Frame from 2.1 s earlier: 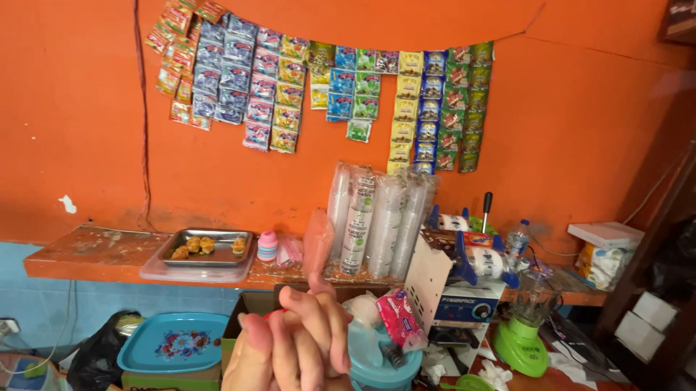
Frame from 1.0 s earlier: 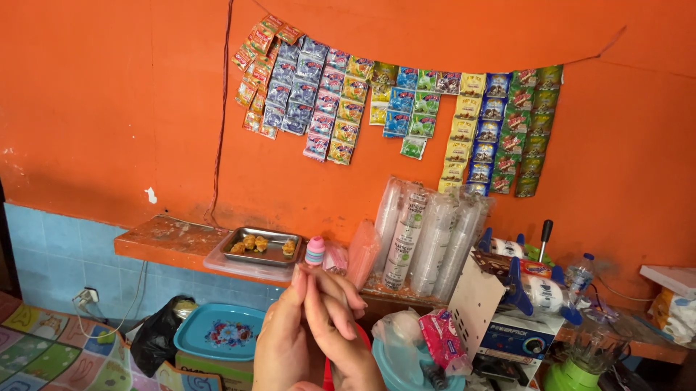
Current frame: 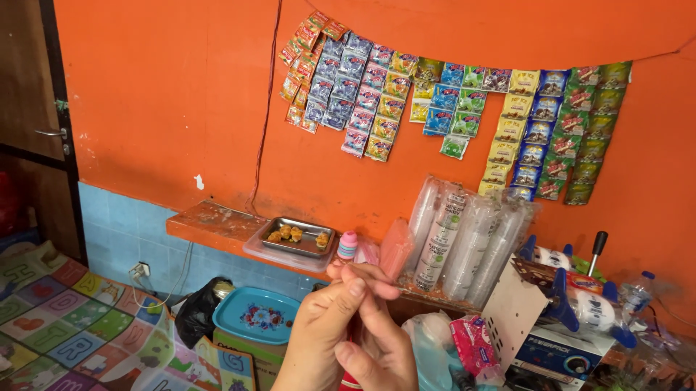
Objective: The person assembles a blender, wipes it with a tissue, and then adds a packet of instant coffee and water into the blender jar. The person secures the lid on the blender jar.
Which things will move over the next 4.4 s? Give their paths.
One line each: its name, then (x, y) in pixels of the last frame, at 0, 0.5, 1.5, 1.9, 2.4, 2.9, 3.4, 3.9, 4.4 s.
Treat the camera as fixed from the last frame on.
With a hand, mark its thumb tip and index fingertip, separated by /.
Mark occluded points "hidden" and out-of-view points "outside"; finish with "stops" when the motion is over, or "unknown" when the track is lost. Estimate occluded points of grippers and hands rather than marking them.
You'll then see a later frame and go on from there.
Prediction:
left hand: (354, 283)/(386, 297) (374, 297)/(396, 295) (394, 309)/(381, 254) (395, 318)/(392, 269) (494, 343)/(485, 285) outside outside (644, 311)/(620, 272) (599, 251)/(572, 218)
right hand: (344, 348)/(350, 272) (353, 347)/(358, 279) (373, 349)/(398, 258) (374, 352)/(400, 261) (477, 369)/(489, 282) outside outside (638, 323)/(652, 289) (600, 252)/(585, 224)

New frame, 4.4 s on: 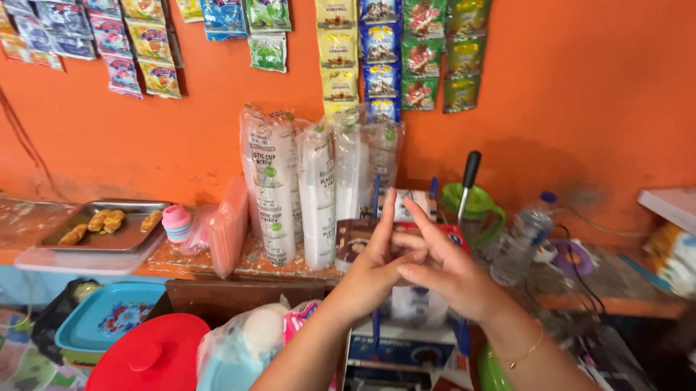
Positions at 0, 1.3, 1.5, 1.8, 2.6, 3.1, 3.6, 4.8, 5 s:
blue Pop Ice drink sachet: (382, 112) (369, 138) (377, 118) (379, 120) (372, 111) (371, 106) (374, 103) (365, 124) (361, 124)
strip of dark blue drink sachets: (381, 43) (370, 29) (378, 13) outside outside outside outside outside outside
left hand: (416, 258)/(388, 193) (387, 144)/(386, 138) (373, 125)/(370, 125) (355, 96)/(364, 107) (371, 93)/(359, 100) (375, 82)/(366, 85) (382, 76)/(376, 79) (372, 109)/(358, 105) (365, 112)/(355, 110)
right hand: (406, 266)/(405, 204) (372, 135)/(375, 133) (381, 109)/(384, 102) (387, 107)/(384, 98) (379, 84)/(369, 85) (379, 77)/(377, 78) (382, 69)/(376, 68) (378, 85)/(369, 84) (380, 89)/(379, 90)

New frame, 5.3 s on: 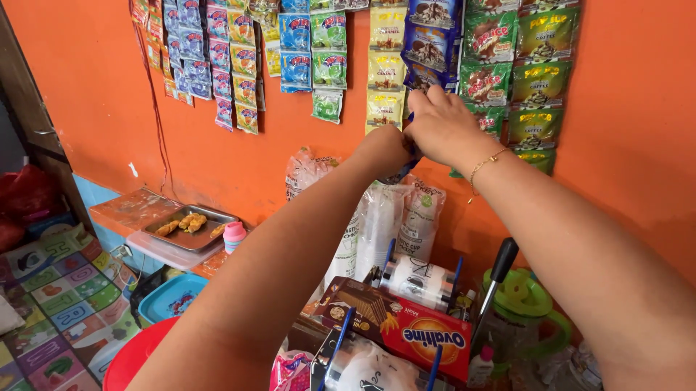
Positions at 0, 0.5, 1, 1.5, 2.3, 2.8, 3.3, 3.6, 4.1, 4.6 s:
blue Pop Ice drink sachet: (405, 165) (398, 165) (399, 164) (392, 167) (366, 170) (342, 210) (224, 355) (139, 334) outside outside
strip of dark blue drink sachets: (428, 48) (432, 45) (434, 45) (438, 47) (415, 70) stops
left hand: (416, 154)/(400, 158) (403, 155)/(406, 150) (413, 160)/(409, 153) (408, 150)/(411, 149) (372, 160)/(373, 161) (324, 213)/(332, 213) (169, 351)/(190, 345) (61, 349)/(68, 346) outside outside
right hand: (418, 142)/(414, 143) (419, 150)/(412, 147) (418, 153)/(415, 149) (418, 152)/(418, 150) (405, 175)/(407, 168) (360, 219)/(368, 216) (241, 355)/(252, 332) (181, 333)/(191, 312) outside/(109, 358) outside

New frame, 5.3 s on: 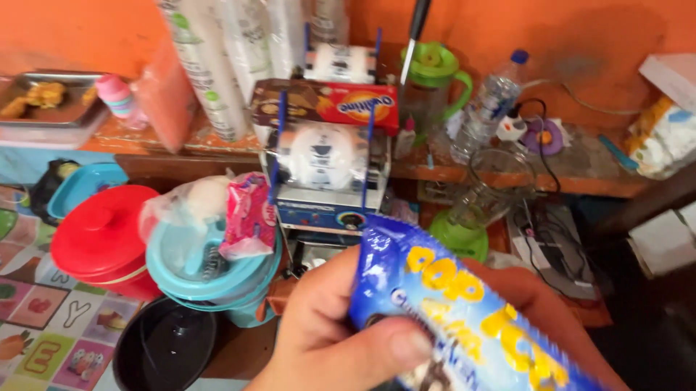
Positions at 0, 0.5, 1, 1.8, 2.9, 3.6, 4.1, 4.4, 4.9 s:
blue Pop Ice drink sachet: (457, 326) (394, 229) (410, 210) hidden hidden hidden hidden hidden (446, 248)
left hand: (416, 340)/(436, 274) (380, 201)/(402, 193) (420, 211)/(419, 211) (275, 273)/(269, 256) outside outside outside outside (83, 360)/(105, 376)
right hand: (499, 350)/(463, 298) (559, 305)/(540, 342) (431, 220)/(440, 196) (277, 290)/(266, 276) outside outside outside outside outside/(59, 350)

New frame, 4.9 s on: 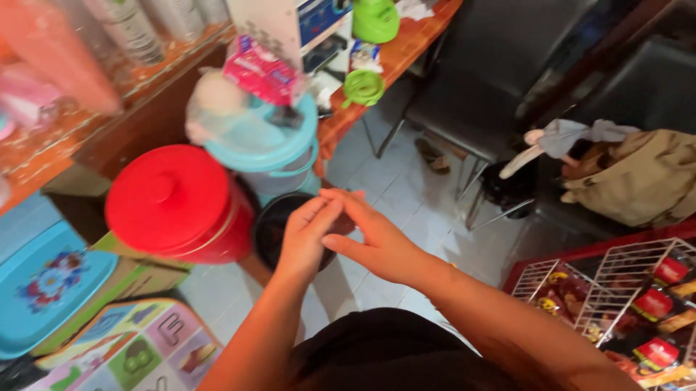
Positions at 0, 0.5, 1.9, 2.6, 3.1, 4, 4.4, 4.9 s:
blue Pop Ice drink sachet: (365, 54) (365, 54) (360, 66) outside outside outside outside outside
left hand: (334, 202)/(351, 202) (488, 123)/(495, 133) (375, 2)/(374, 9) outside outside outside outside outside
right hand: (329, 243)/(324, 194) (484, 144)/(479, 118) (370, 56)/(366, 52) outside outside outside outside outside

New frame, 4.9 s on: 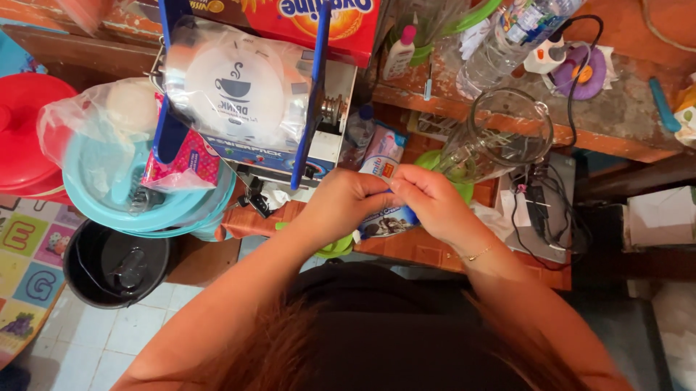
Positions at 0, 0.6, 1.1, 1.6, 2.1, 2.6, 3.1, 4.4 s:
blue Pop Ice drink sachet: (386, 217) (396, 192) (398, 175) (394, 185) (332, 213) (295, 231) (280, 235) (193, 263)
crumpled white tissue: (376, 214) (376, 214) (376, 214) (376, 214) (376, 214) (360, 221) (342, 208) (265, 199)
thin blue wrapper scrap: hidden hidden (438, 139) (422, 146) hidden hidden hidden hidden
left hand: (398, 203)/(394, 196) (402, 189)/(401, 183) (404, 165)/(404, 158) (411, 186)/(412, 172) (341, 205)/(346, 196) (302, 219)/(308, 212) (284, 224)/(287, 216) (193, 250)/(195, 243)
right hand: (395, 185)/(397, 200) (402, 176)/(408, 176) (456, 117)/(445, 126) (435, 123)/(429, 126) (387, 174)/(384, 164) (366, 215)/(365, 208) (347, 199)/(346, 190) (279, 197)/(282, 185)

